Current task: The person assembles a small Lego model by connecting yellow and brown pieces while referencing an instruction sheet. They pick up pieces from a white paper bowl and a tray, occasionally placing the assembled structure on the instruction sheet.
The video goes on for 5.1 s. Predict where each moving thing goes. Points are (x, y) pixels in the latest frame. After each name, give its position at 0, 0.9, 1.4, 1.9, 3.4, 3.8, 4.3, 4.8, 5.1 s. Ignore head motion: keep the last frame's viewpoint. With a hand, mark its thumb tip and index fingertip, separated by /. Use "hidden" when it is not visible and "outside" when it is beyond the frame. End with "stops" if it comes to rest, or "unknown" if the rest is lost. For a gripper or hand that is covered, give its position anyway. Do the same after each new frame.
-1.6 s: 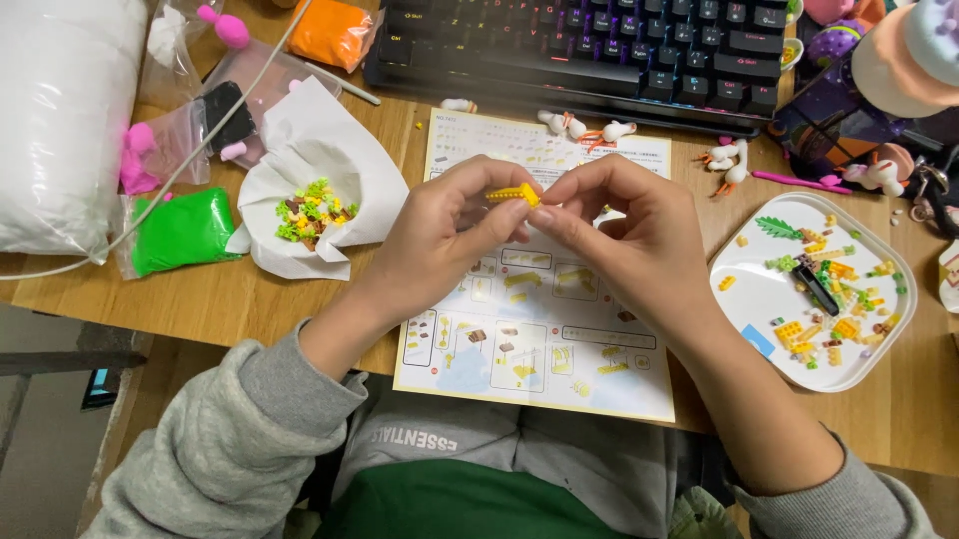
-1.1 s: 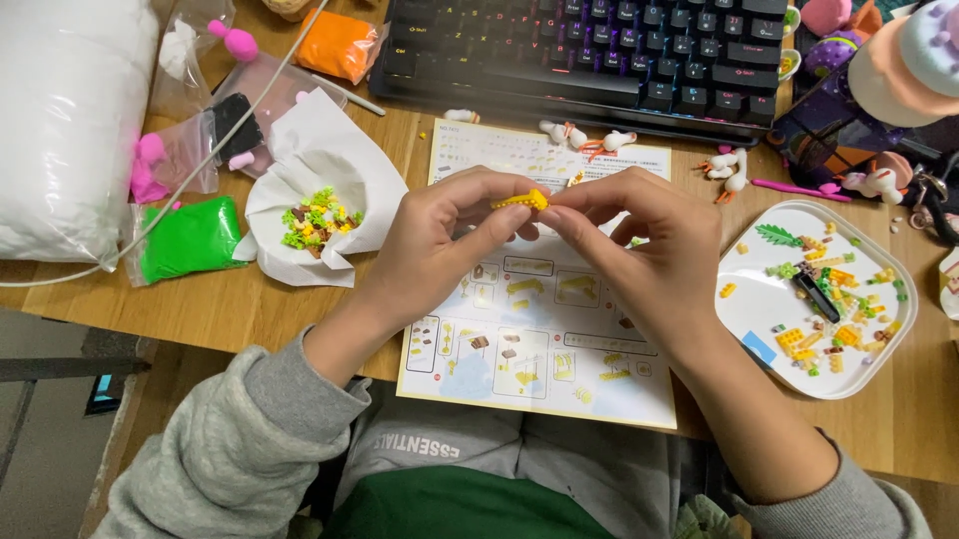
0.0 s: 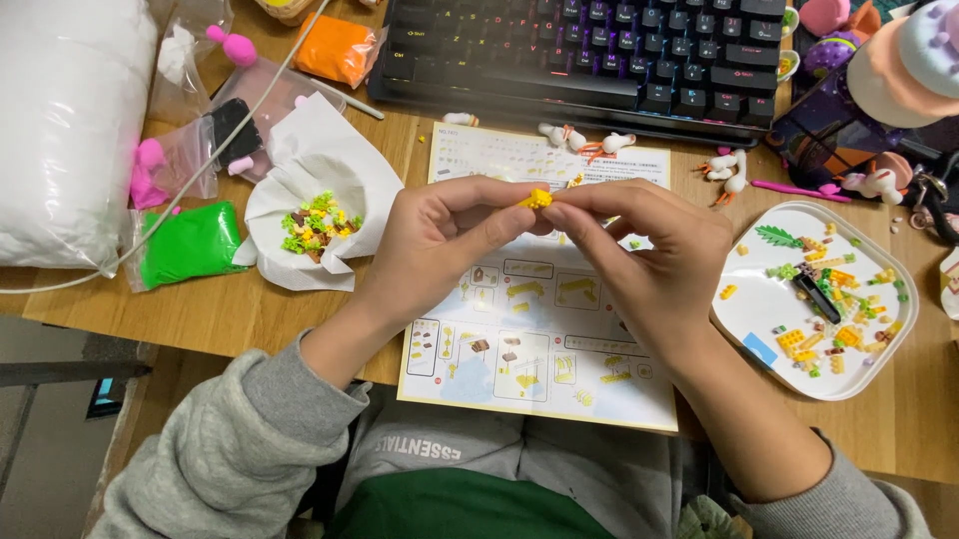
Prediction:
long yellow L-shaped brick assembly: (536, 199) (538, 201) (536, 204) (535, 207) (562, 212) (558, 237) (603, 230) (590, 280) (593, 283)
left hand: (529, 222)/(545, 196) (527, 219)/(542, 199) (526, 222)/(540, 203) (527, 227)/(542, 207) (545, 240)/(550, 248) (541, 256)/(537, 274) (521, 219)/(525, 193) (506, 207)/(510, 166) (526, 225)/(528, 187)
right hand: (550, 206)/(553, 204) (550, 209)/(554, 206) (547, 211)/(551, 208) (550, 211)/(553, 214) (570, 229)/(573, 232) (552, 291)/(558, 229) (609, 247)/(605, 230) (620, 279)/(617, 262) (633, 217)/(627, 191)

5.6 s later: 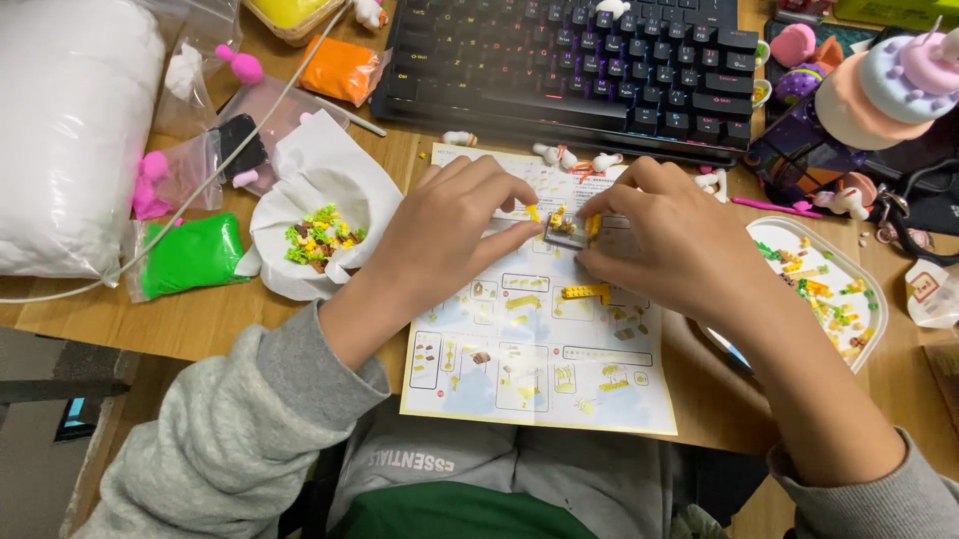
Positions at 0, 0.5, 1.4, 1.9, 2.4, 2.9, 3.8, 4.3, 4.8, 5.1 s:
small yellow brick piece: (532, 213) (557, 225) stops
left hand: (537, 228)/(528, 207) (569, 235)/(548, 217) (552, 224)/(550, 228) (552, 225)/(545, 230) (558, 228)/(546, 226) (557, 226)/(548, 231) (547, 229)/(551, 223) (559, 225)/(555, 227) (552, 226)/(546, 230) (551, 232)/(549, 220)
right hand: (584, 256)/(590, 215) (567, 223)/(567, 229) (580, 222)/(581, 219) (574, 226)/(575, 219) (571, 222)/(576, 218) (572, 230)/(571, 222) (574, 225)/(576, 219) stops

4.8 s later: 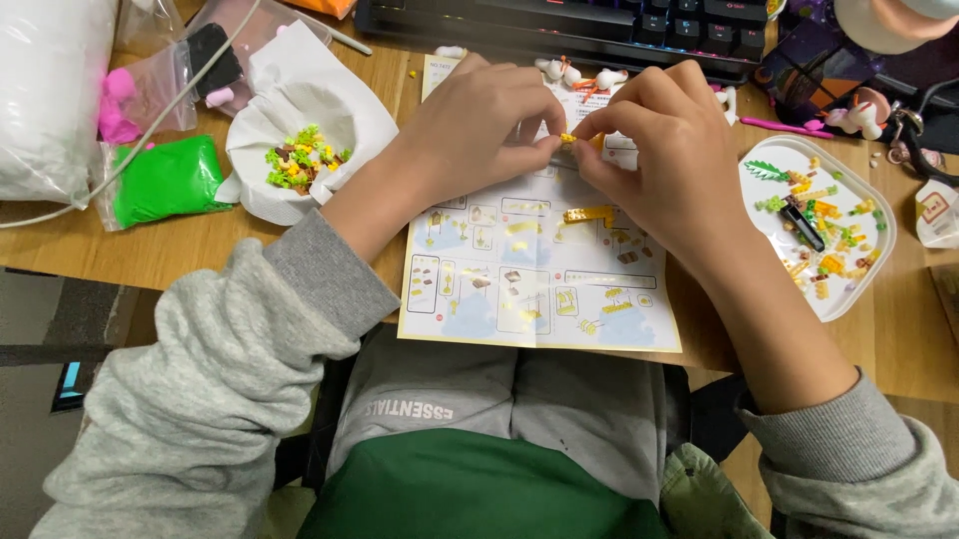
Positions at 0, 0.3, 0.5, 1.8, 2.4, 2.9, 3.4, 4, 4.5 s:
small brick model with gray base: (574, 153) (573, 152) (575, 146) (577, 122) (572, 132) (570, 138) (569, 143) (577, 124) (562, 131)
small yellow brick piece: (568, 138) (562, 140) (563, 137) (596, 94) (589, 108) (585, 114) (585, 117) (600, 95) (586, 124)
left hand: (553, 141)/(547, 145) (552, 148)/(551, 133) (558, 164)/(558, 118) (584, 105)/(582, 93) (580, 112)/(578, 109) (579, 119)/(574, 115) (579, 117)/(574, 121) (579, 93)/(584, 90) (570, 72)/(587, 98)
right hand: (577, 137)/(582, 136) (577, 135)/(583, 134) (575, 135)/(581, 134) (599, 107)/(604, 112) (590, 119)/(594, 128) (586, 123)/(591, 130) (588, 127)/(590, 133) (601, 106)/(605, 114) (606, 119)/(603, 126)

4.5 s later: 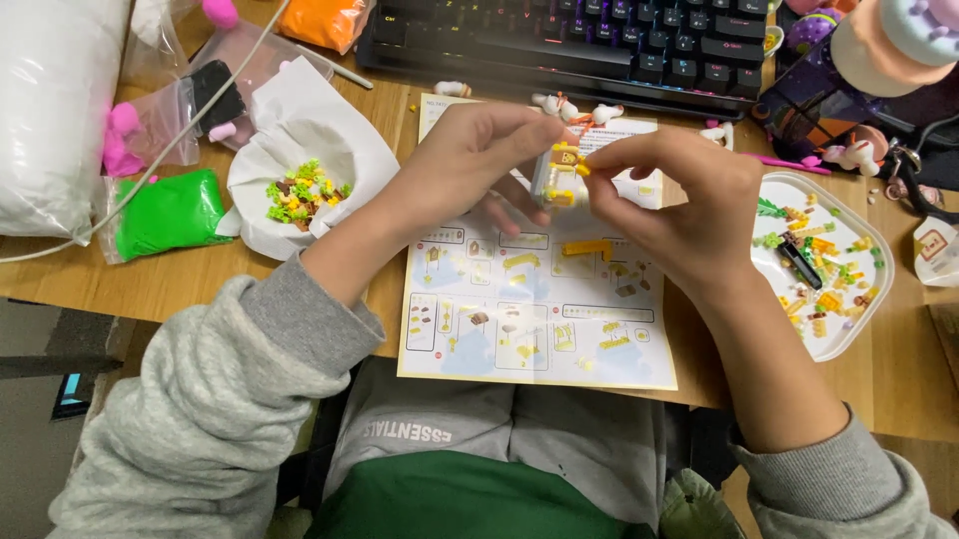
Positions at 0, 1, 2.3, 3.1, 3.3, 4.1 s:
small brick model with gray base: (557, 175) (544, 166) (581, 154) (569, 192) stops
small yellow brick piece: (581, 169) (642, 136) (614, 138) (563, 176) stops
left hand: (563, 126)/(582, 143) (548, 121)/(586, 140) (565, 176)/(573, 138) (555, 176)/(558, 174) stops
right hand: (601, 164)/(597, 172) (642, 146)/(636, 136) (614, 143)/(617, 133) (571, 176)/(569, 168) (568, 176)/(566, 167) (577, 170)/(582, 166)

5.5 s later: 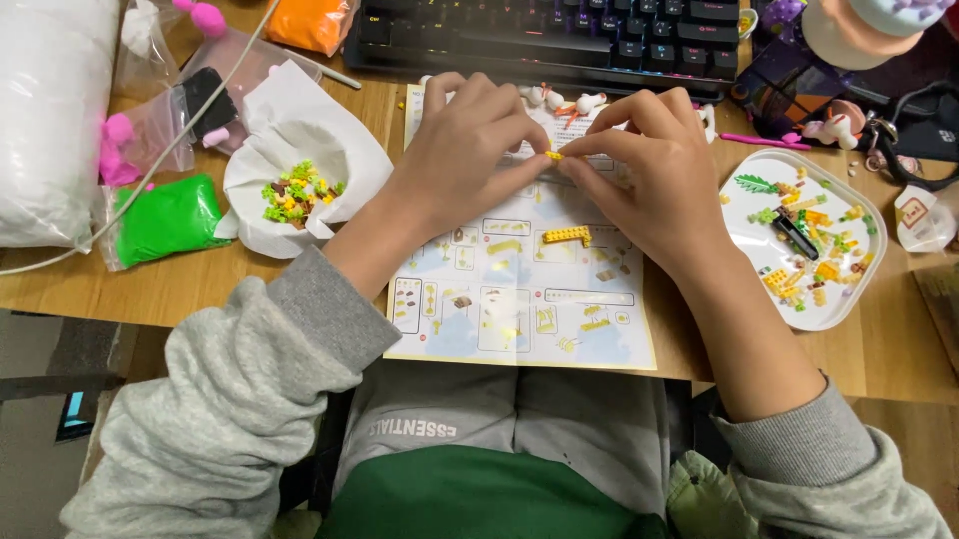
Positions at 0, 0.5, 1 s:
right hand: (559, 159)/(562, 149) (557, 157)/(567, 145) (565, 233)/(557, 215)

